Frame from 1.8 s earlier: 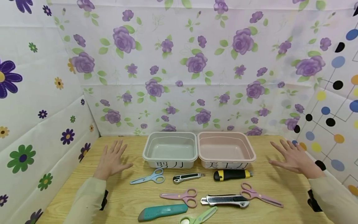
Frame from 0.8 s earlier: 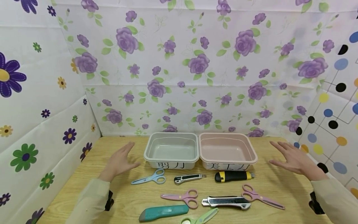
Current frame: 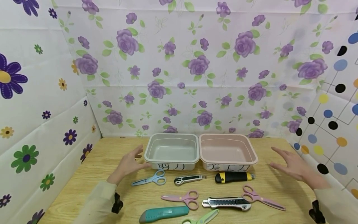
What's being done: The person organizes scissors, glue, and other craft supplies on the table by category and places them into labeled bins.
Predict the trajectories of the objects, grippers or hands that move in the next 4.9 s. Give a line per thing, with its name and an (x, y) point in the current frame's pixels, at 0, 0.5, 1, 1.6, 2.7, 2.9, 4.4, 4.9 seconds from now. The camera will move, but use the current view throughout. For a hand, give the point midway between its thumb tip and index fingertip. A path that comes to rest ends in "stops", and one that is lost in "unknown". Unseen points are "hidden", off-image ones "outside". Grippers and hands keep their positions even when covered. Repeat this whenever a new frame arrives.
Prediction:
pink scissors: (260, 199) (260, 199) (260, 199) (260, 199) (260, 198) (260, 198) (234, 160) (218, 150)
right hand: (267, 154) (264, 158) (260, 172) (258, 188) (258, 198) (259, 197) (235, 159) (218, 149)

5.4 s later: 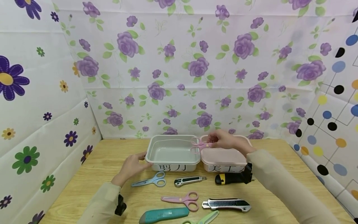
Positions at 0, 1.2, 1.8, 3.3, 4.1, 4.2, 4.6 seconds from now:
pink scissors: (205, 145) (184, 149) (178, 151) (177, 157) (172, 160) stops
right hand: (205, 145) (184, 149) (179, 151) (177, 155) (177, 153) (178, 153) (181, 155)

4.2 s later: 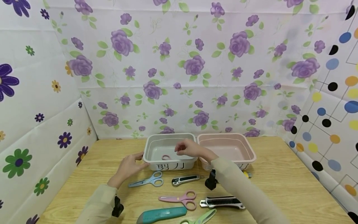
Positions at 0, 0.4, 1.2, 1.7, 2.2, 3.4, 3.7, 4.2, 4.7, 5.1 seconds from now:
pink scissors: (180, 199) (180, 199) (180, 199) (180, 199) (180, 199) (181, 200) (181, 199) (183, 199) (185, 196) (187, 174)
right hand: (174, 152) (178, 154) (192, 175) (195, 185) (194, 191) (188, 196) (188, 194) (189, 192) (190, 185) (190, 166)

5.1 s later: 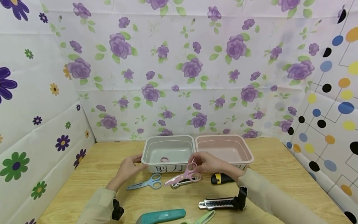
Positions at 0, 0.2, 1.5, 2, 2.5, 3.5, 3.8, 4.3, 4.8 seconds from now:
pink scissors: (185, 175) (184, 166) (179, 151) (178, 154) (179, 158) (179, 161) stops
right hand: (189, 167) (188, 158) (183, 143) (180, 148) (178, 151) (177, 148) (179, 148) (185, 148) (189, 156)

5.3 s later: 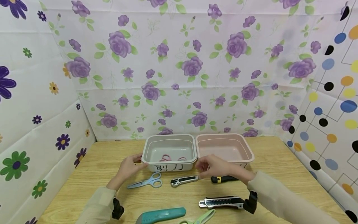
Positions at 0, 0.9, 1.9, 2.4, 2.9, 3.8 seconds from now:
light green scissors: (197, 221) (197, 221) (197, 222) (197, 222) (198, 223) (193, 205)
right hand: (194, 172) (197, 200) (199, 216) (199, 218) (199, 218) (198, 198)

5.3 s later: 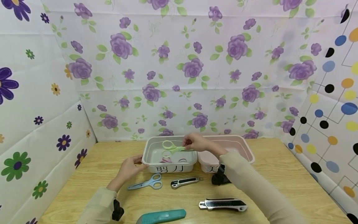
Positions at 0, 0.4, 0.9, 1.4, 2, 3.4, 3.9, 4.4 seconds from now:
light green scissors: (178, 149) (175, 148) (171, 149) (172, 150) (172, 155) (168, 160) hidden hidden
right hand: (182, 147) (178, 148) (175, 148) (176, 149) (176, 152) (169, 157) (161, 176) (156, 184)

